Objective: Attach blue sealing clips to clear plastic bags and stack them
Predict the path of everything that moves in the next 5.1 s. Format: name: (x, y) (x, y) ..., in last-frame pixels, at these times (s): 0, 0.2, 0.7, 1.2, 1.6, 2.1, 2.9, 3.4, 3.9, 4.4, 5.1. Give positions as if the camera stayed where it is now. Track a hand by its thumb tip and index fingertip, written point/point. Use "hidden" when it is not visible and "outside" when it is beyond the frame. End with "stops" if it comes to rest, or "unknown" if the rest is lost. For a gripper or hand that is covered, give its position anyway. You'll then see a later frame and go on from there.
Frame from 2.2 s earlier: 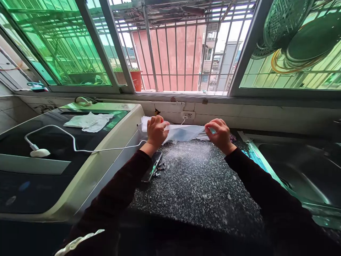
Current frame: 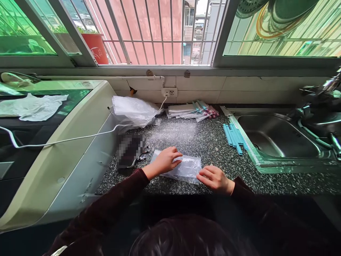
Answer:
clear plastic bag: (178, 167) (178, 167) (177, 167) (177, 166) (178, 161) (176, 161) (183, 156) (189, 157) (178, 176) (174, 171) (174, 174)
left hand: (181, 160)/(182, 158) (179, 161)/(181, 161) (179, 162)/(181, 161) (179, 162)/(181, 154) (180, 153)/(178, 153) (177, 152)/(174, 154) (177, 150)/(174, 155) (178, 162)/(175, 166) (182, 152)/(179, 156) (178, 146)/(176, 151) (177, 144)/(172, 149)
right hand: (202, 177)/(197, 178) (199, 179)/(195, 180) (202, 160)/(201, 159) (198, 154)/(197, 156) (196, 144)/(193, 145) (187, 146)/(187, 143) (193, 140)/(198, 143) (201, 137)/(207, 140) (185, 149)/(193, 151) (188, 147)/(192, 151) (187, 148)/(190, 152)

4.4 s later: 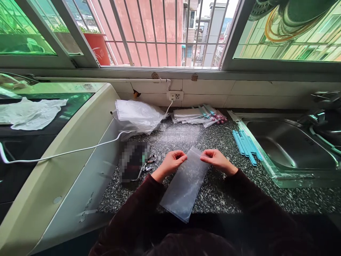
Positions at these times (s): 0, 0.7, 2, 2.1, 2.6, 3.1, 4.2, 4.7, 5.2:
clear plastic bag: (185, 185) (185, 189) (184, 187) (184, 187) (184, 189) (187, 179) (184, 172) stops
blue sealing clip: (248, 151) (248, 151) (248, 151) (248, 151) (248, 151) (248, 151) (248, 149) (251, 149) (225, 137)
left hand: (188, 157)/(185, 161) (188, 155)/(181, 160) (186, 153)/(183, 156) (186, 152)/(183, 156) (190, 155)/(185, 159) (193, 162)/(192, 165) (187, 152)/(187, 155) (185, 152)/(186, 154) (183, 153)/(184, 152)
right hand: (199, 158)/(203, 161) (198, 158)/(200, 162) (198, 157)/(202, 162) (198, 158)/(201, 163) (195, 161)/(198, 164) (202, 153)/(206, 159) (249, 158)/(254, 160) (255, 159)/(257, 161) (231, 144)/(233, 147)

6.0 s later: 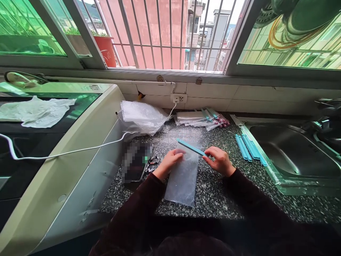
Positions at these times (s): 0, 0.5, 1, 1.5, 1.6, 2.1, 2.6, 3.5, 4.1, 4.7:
clear plastic bag: (183, 174) (182, 176) (183, 178) (184, 181) stops
blue sealing clip: (192, 148) (188, 153) (187, 154) (190, 158) (190, 157) (193, 159) (193, 157) (194, 156) (195, 156) (197, 155)
left hand: (184, 155)/(185, 153) (185, 155)/(180, 159) (184, 150)/(177, 157) (186, 152)/(180, 158) (186, 152)/(180, 158) (184, 150)/(184, 161) (180, 148)/(187, 158) (181, 149)/(185, 157) stops
right hand: (203, 156)/(205, 157) (202, 158)/(202, 157) (201, 158)/(202, 158) (195, 163)/(196, 159) (195, 162)/(197, 159) (195, 161)/(196, 160) (197, 160)/(197, 159) (199, 161)/(197, 159) (199, 160)/(198, 158) (203, 158)/(202, 155)

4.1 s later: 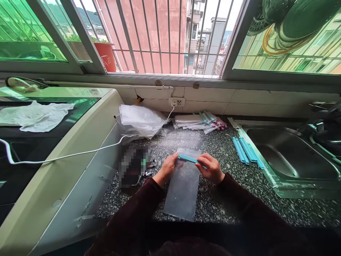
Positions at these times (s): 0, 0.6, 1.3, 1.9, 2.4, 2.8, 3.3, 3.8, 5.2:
clear plastic bag: (183, 185) (183, 185) (184, 184) (182, 181) (181, 179) (181, 178) (180, 176) (179, 178) (183, 178)
blue sealing clip: (191, 159) (193, 158) (198, 157) (204, 155) (206, 155) (206, 153) (206, 150) (204, 153) (211, 149)
left hand: (178, 152)/(179, 161) (181, 153)/(181, 160) (181, 153)/(181, 160) (178, 151)/(178, 158) (177, 151)/(176, 156) (174, 149)/(174, 154) (171, 148)/(172, 153) (172, 149)/(173, 154) (181, 155)/(181, 158)
right hand: (197, 163)/(195, 162) (200, 161)/(199, 158) (205, 157)/(204, 156) (211, 154)/(210, 152) (216, 152)/(215, 150) (219, 151)/(217, 148) (220, 149)/(218, 147) (210, 152)/(209, 149) (209, 149)/(210, 148)

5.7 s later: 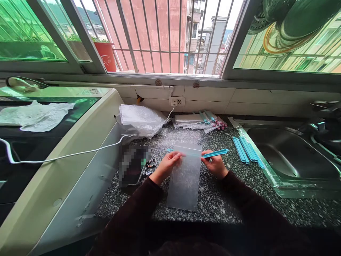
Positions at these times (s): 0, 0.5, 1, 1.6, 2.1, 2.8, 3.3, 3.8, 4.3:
blue sealing clip: (201, 156) (201, 156) (199, 157) (194, 156) (190, 158) (186, 157) stops
left hand: (181, 154)/(185, 157) (181, 152)/(179, 160) (178, 152)/(176, 155) (179, 152)/(173, 159) (180, 153)/(178, 159) (182, 155)/(178, 164) (183, 157)/(178, 165) (183, 159)/(179, 165) (182, 157)/(181, 162)

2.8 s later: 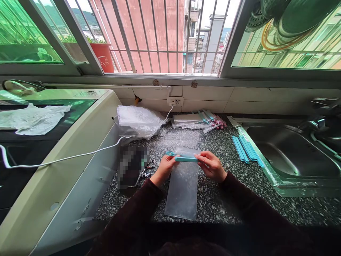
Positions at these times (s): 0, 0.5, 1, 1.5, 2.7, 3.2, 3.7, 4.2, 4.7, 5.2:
clear plastic bag: (183, 184) (185, 184) (185, 184) (185, 184) (181, 189) (179, 189) (181, 190) (184, 181) (186, 175) (184, 185)
blue sealing clip: (185, 158) (184, 157) (184, 157) (185, 157) (189, 161) (189, 162) (190, 162) (193, 156) (194, 155) (190, 162)
left hand: (180, 156)/(177, 164) (182, 157)/(177, 165) (182, 159)/(178, 165) (181, 158)/(180, 163) (184, 161)/(181, 165) (183, 158)/(179, 163) (184, 158)/(177, 165) (188, 165)/(186, 168) (187, 165)/(182, 171) (185, 160)/(183, 161)
right hand: (199, 162)/(194, 155) (199, 162)/(194, 155) (199, 161)/(194, 155) (199, 161)/(193, 155) (194, 166)/(195, 165) (193, 169)/(197, 167) (194, 167)/(200, 168) (197, 162)/(203, 164) (199, 160)/(205, 162) (195, 166)/(200, 166)

